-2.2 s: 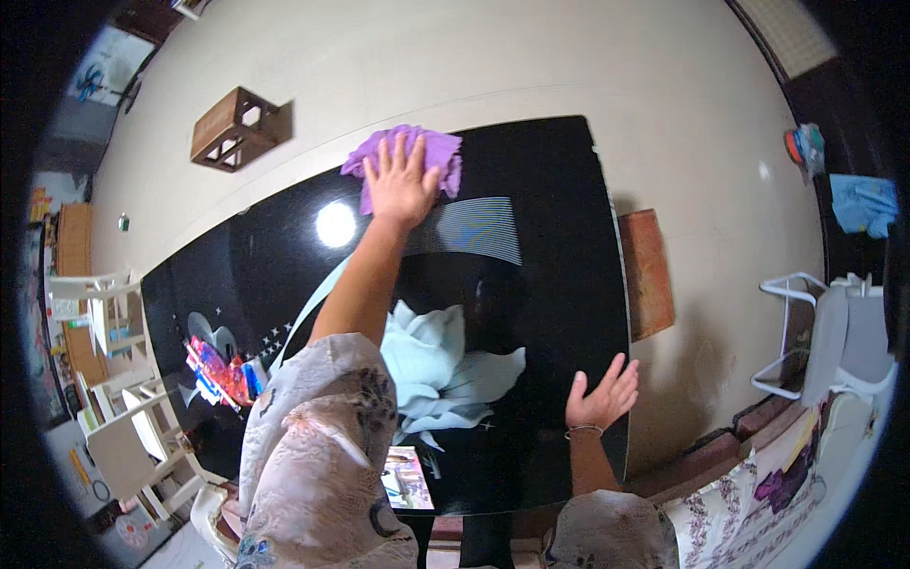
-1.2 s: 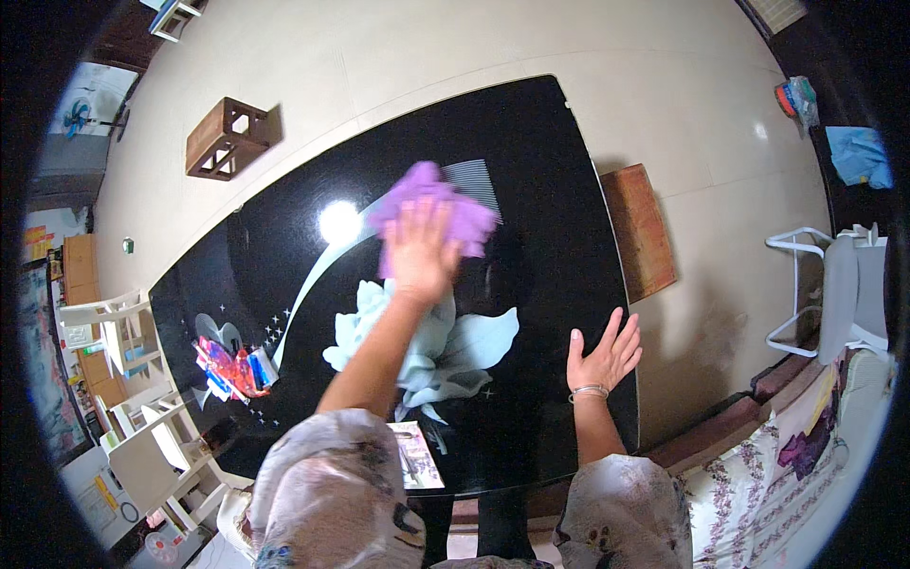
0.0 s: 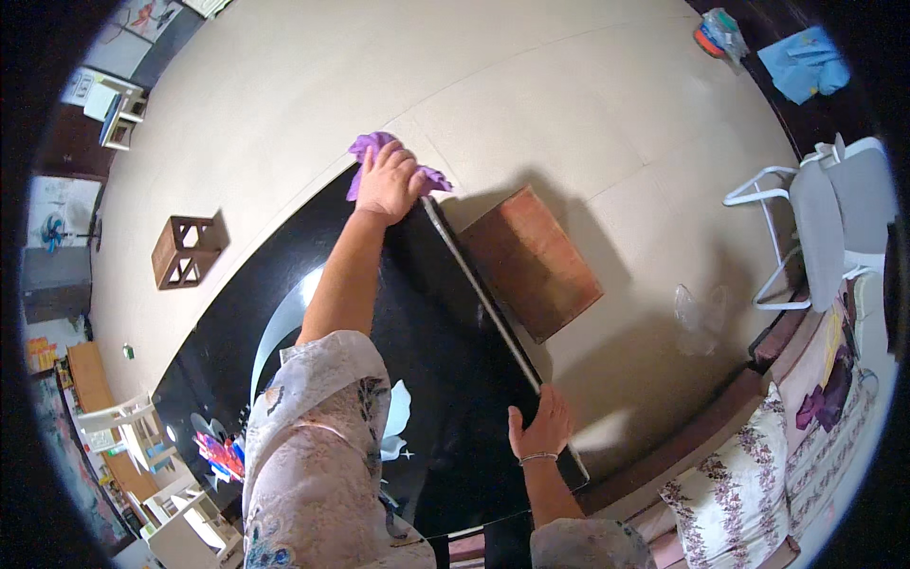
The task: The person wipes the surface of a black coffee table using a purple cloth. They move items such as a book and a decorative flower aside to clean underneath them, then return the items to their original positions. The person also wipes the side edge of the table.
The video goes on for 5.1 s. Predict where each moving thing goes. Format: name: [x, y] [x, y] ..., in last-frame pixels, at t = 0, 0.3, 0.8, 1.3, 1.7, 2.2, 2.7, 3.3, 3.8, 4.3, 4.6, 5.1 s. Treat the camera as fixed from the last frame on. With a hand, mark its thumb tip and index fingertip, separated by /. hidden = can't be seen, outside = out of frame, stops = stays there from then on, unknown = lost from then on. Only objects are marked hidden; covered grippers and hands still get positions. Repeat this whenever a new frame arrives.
purple cloth: [392, 165] [397, 167] [465, 274] [511, 352] [546, 409] [542, 406] [568, 455] [575, 465] [579, 478] [571, 460] [568, 457] [509, 355]
left hand: [421, 175]/[415, 163] [431, 180]/[421, 176] [507, 296]/[494, 286] [552, 380]/[543, 364] [571, 440]/[575, 418] [394, 337]/[380, 312] [390, 340]/[371, 312] [392, 340]/[372, 313] [392, 341]/[372, 313] [389, 341]/[371, 312] [390, 345]/[371, 317] [394, 351]/[373, 321]
right hand: [514, 408]/[547, 386] [513, 407]/[546, 385] [511, 399]/[560, 374] [612, 447]/[634, 440] [633, 456]/[650, 441] [523, 387]/[548, 373] [545, 427]/[565, 423] [569, 463]/[577, 447] [569, 464]/[578, 454] [562, 447]/[569, 431] [554, 439]/[561, 424] [490, 334]/[492, 311]

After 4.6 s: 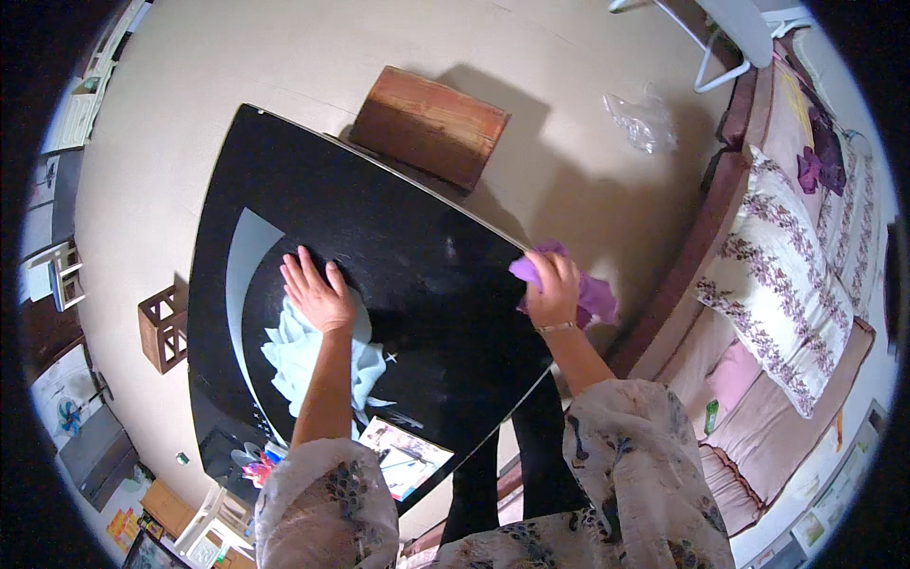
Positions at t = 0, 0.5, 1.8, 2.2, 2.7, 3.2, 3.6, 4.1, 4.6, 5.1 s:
purple cloth: [560, 286] [433, 207] [600, 272] [543, 283] [510, 260] [501, 243] [444, 204] [327, 128] [296, 123] [268, 110]
left hand: [330, 264]/[301, 248] [336, 267]/[305, 251] [333, 261]/[304, 244] [336, 263]/[306, 245] [334, 265]/[303, 249] [342, 268]/[310, 251] [345, 270]/[313, 252] [363, 275]/[329, 258] [366, 272]/[335, 255] [367, 269]/[334, 250]
right hand: [534, 274]/[530, 252] [406, 197]/[392, 173] [628, 251]/[614, 228] [544, 290]/[543, 254] [510, 254]/[514, 237] [495, 227]/[500, 221] [434, 188]/[439, 169] [317, 117]/[322, 110] [289, 122]/[291, 105] [254, 112]/[256, 100]

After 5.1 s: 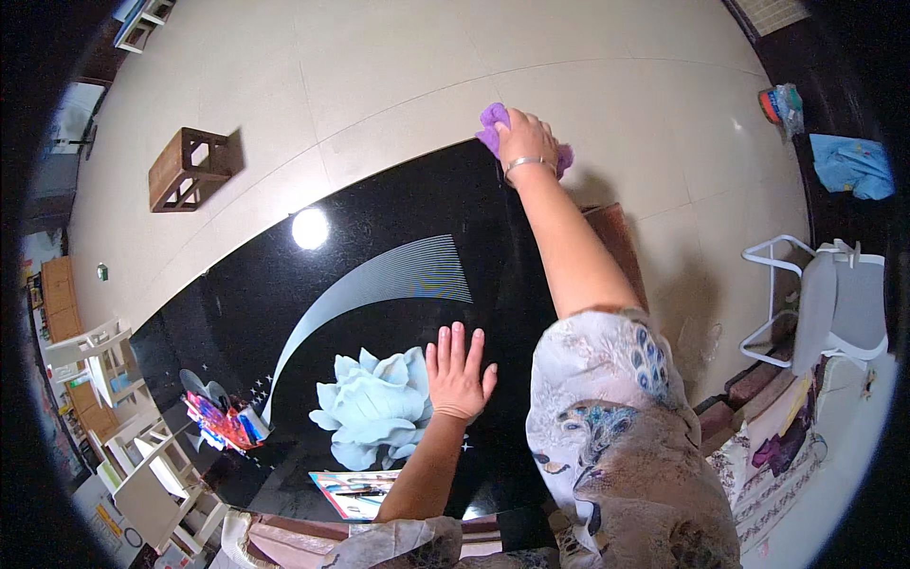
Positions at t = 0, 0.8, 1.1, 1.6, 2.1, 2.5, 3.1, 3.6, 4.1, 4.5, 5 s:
purple cloth: [518, 141] [549, 273] [589, 429] [563, 311] [552, 279] [541, 232] [592, 443] [568, 459] [584, 457] [512, 448] [584, 441]
left hand: [493, 367]/[478, 331] [475, 359]/[460, 323] [472, 347]/[460, 315] [471, 350]/[458, 317] [472, 360]/[457, 325] [472, 363]/[456, 327] [467, 335]/[458, 305] [471, 390]/[475, 366] [584, 472]/[606, 460] [504, 458]/[526, 444] [585, 458]/[603, 445]
right hand: [505, 128]/[512, 114] [549, 271]/[562, 263] [579, 428]/[594, 419] [546, 295]/[572, 274] [541, 272]/[561, 251] [531, 229]/[548, 207] [583, 438]/[601, 427] [540, 458]/[560, 443] [585, 502]/[598, 496] [593, 456]/[605, 448] [595, 460]/[598, 455]

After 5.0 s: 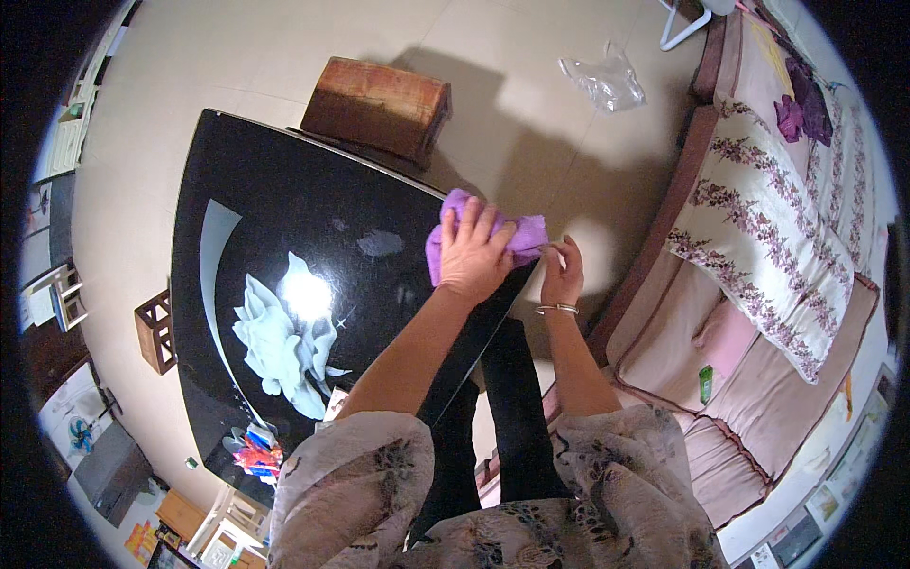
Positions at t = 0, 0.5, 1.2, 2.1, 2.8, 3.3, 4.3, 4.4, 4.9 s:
purple cloth: [481, 235] [364, 170] [334, 230] [245, 128] [192, 196] [212, 146] [218, 292] [218, 295] [198, 199]
left hand: [507, 253]/[512, 223] [383, 178]/[377, 152] [349, 244]/[338, 213] [269, 118]/[266, 123] [191, 198]/[191, 208] [209, 143]/[202, 144] [226, 293]/[207, 288] [226, 296]/[207, 291] [201, 193]/[191, 186]
right hand: [550, 250]/[551, 243] [502, 226]/[506, 206] [401, 172]/[414, 167] [389, 169]/[402, 173] [384, 168]/[400, 173] [394, 160]/[412, 164] [242, 151]/[244, 114] [233, 166]/[233, 130] [239, 176]/[233, 137]

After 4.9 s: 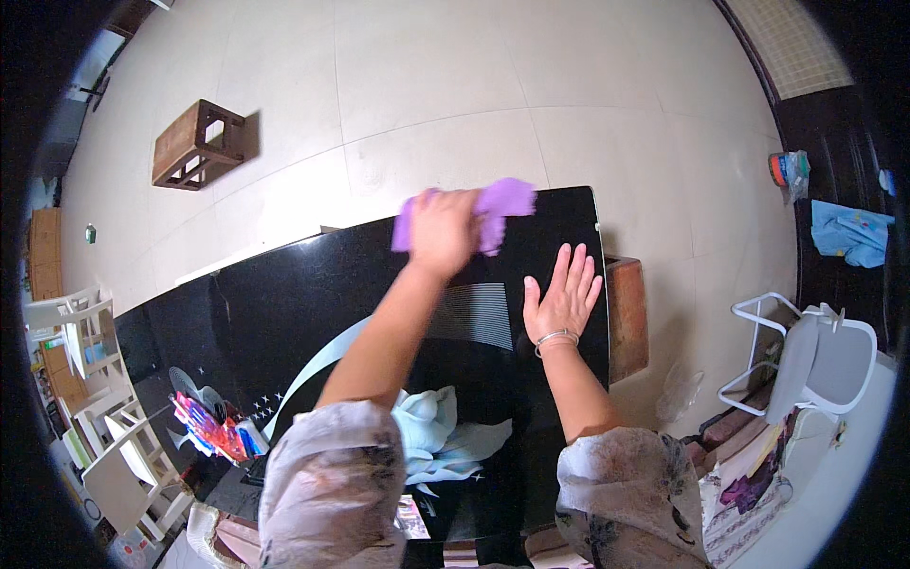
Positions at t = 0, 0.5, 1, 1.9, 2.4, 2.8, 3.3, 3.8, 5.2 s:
purple cloth: [466, 216] [532, 207] [496, 208] [358, 240] [321, 241] [252, 259] [417, 222] [352, 282] [281, 255]
left hand: [477, 219]/[476, 192] [545, 204]/[538, 193] [512, 205]/[500, 196] [381, 235]/[364, 231] [352, 233]/[334, 241] [258, 252]/[249, 251] [448, 223]/[429, 206] [380, 310]/[365, 277] [326, 343]/[304, 316]
right hand: [530, 278]/[570, 245] [533, 283]/[576, 249] [536, 279]/[577, 245] [553, 275]/[587, 243] [553, 271]/[586, 240] [552, 270]/[588, 241] [545, 273]/[583, 241] [538, 265]/[579, 234] [276, 252]/[284, 239]

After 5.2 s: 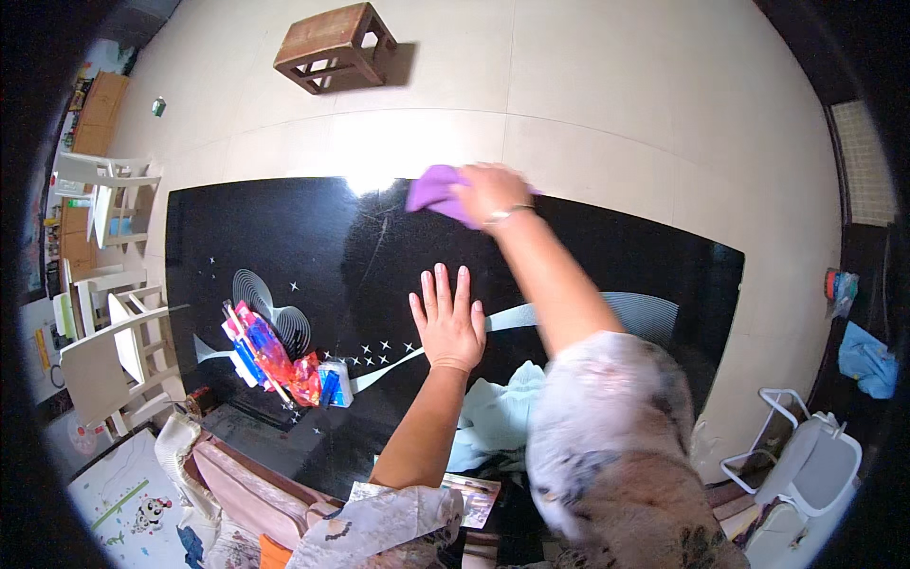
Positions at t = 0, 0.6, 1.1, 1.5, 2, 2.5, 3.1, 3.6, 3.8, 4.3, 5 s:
purple cloth: [458, 195] [438, 196] [639, 223] [449, 180] [730, 245] [760, 278] [506, 182] [720, 247] [706, 289] [708, 256] [560, 385]
right hand: [456, 189]/[465, 180] [431, 194]/[437, 178] [630, 217]/[633, 213] [433, 190]/[440, 178] [737, 242]/[731, 258] [788, 283]/[772, 265] [472, 188]/[483, 185] [712, 248]/[722, 234] [691, 300]/[707, 281] [691, 251]/[710, 229] [533, 408]/[530, 375]

